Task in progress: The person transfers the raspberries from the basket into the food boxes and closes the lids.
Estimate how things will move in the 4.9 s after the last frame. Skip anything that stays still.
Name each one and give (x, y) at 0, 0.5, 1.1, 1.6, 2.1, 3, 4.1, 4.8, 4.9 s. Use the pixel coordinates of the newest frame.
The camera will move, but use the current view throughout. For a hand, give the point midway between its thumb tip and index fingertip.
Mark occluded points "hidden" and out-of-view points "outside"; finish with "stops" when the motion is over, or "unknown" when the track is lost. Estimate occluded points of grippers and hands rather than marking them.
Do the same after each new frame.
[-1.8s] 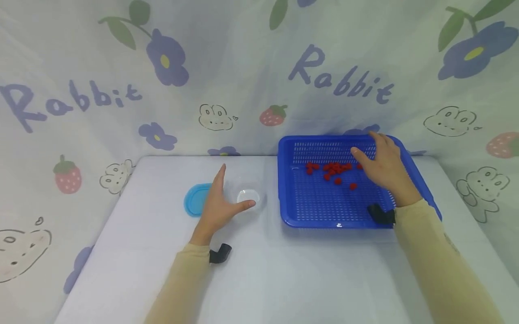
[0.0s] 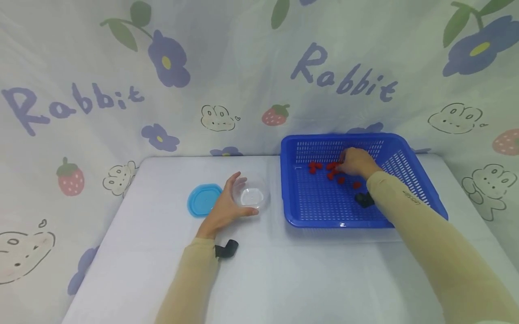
red raspberry: hidden hidden hidden (336, 159) (332, 153) (305, 165) (258, 186) (255, 190) (253, 191)
right hand: (332, 167) (332, 168) (332, 168) (331, 157) (325, 155) (297, 167) (249, 189) (246, 191) (245, 192)

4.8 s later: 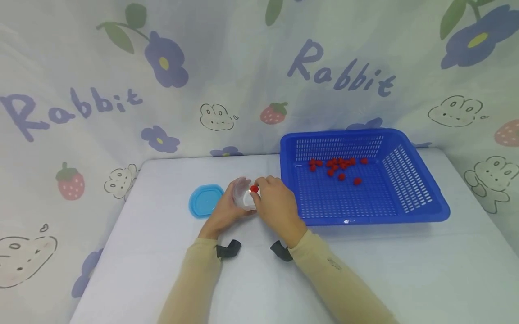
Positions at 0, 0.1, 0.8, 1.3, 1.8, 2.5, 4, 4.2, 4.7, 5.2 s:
red raspberry: (255, 189) (253, 190) (248, 194) hidden hidden hidden (258, 203) stops
right hand: (245, 190) (244, 191) (239, 195) (238, 194) (230, 191) (237, 183) (291, 137) (295, 137) (302, 140) (306, 148)

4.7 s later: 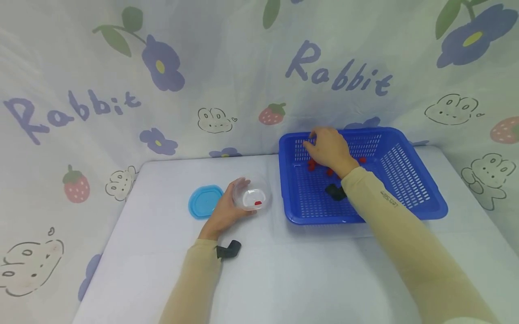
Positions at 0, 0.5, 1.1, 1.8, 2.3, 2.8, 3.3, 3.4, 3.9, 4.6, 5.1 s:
red raspberry: (311, 167) (311, 167) (311, 167) (310, 167) (310, 166) (311, 163) (311, 157) (311, 154) (310, 150) (303, 154) (292, 162)
right hand: (300, 140) (304, 149) (304, 164) (304, 169) (304, 169) (305, 165) (304, 156) (305, 153) (302, 152) (294, 157) (282, 165)

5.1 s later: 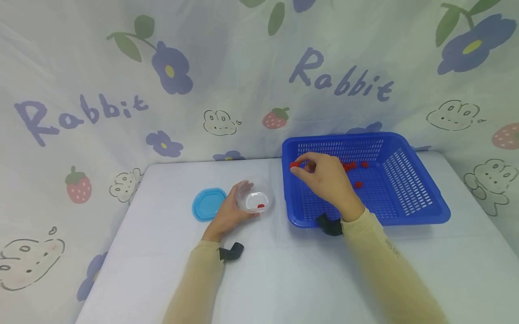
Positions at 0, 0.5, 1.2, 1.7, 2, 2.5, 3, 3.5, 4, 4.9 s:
red raspberry: (295, 165) (277, 174) (258, 184) (250, 189) (245, 194) (248, 192) (252, 192) hidden hidden (255, 206)
right hand: (285, 167) (268, 177) (248, 187) (240, 192) (236, 197) (239, 194) (243, 192) (244, 190) (242, 193) (235, 193)

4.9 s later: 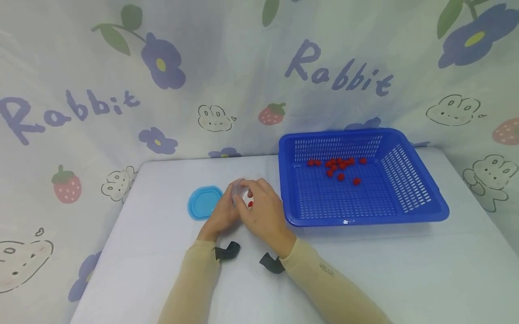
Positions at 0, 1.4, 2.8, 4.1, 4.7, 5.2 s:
right hand: (230, 192) (258, 167) (302, 137) (327, 165) (332, 177) (333, 180)

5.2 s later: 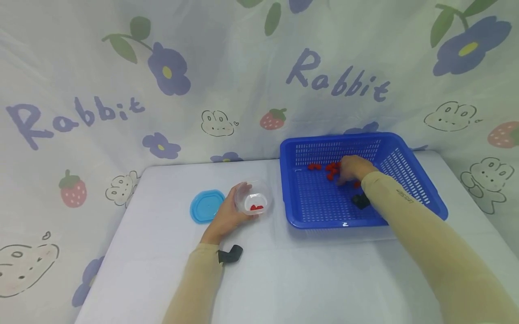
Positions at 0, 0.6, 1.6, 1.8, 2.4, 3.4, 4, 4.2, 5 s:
red raspberry: (341, 182) (339, 177) (328, 160) (324, 160) (315, 164) (292, 173) (278, 181) (273, 184) (254, 195)
right hand: (334, 183) (331, 179) (320, 161) (316, 162) (308, 166) (282, 175) (268, 183) (263, 187) (244, 198)

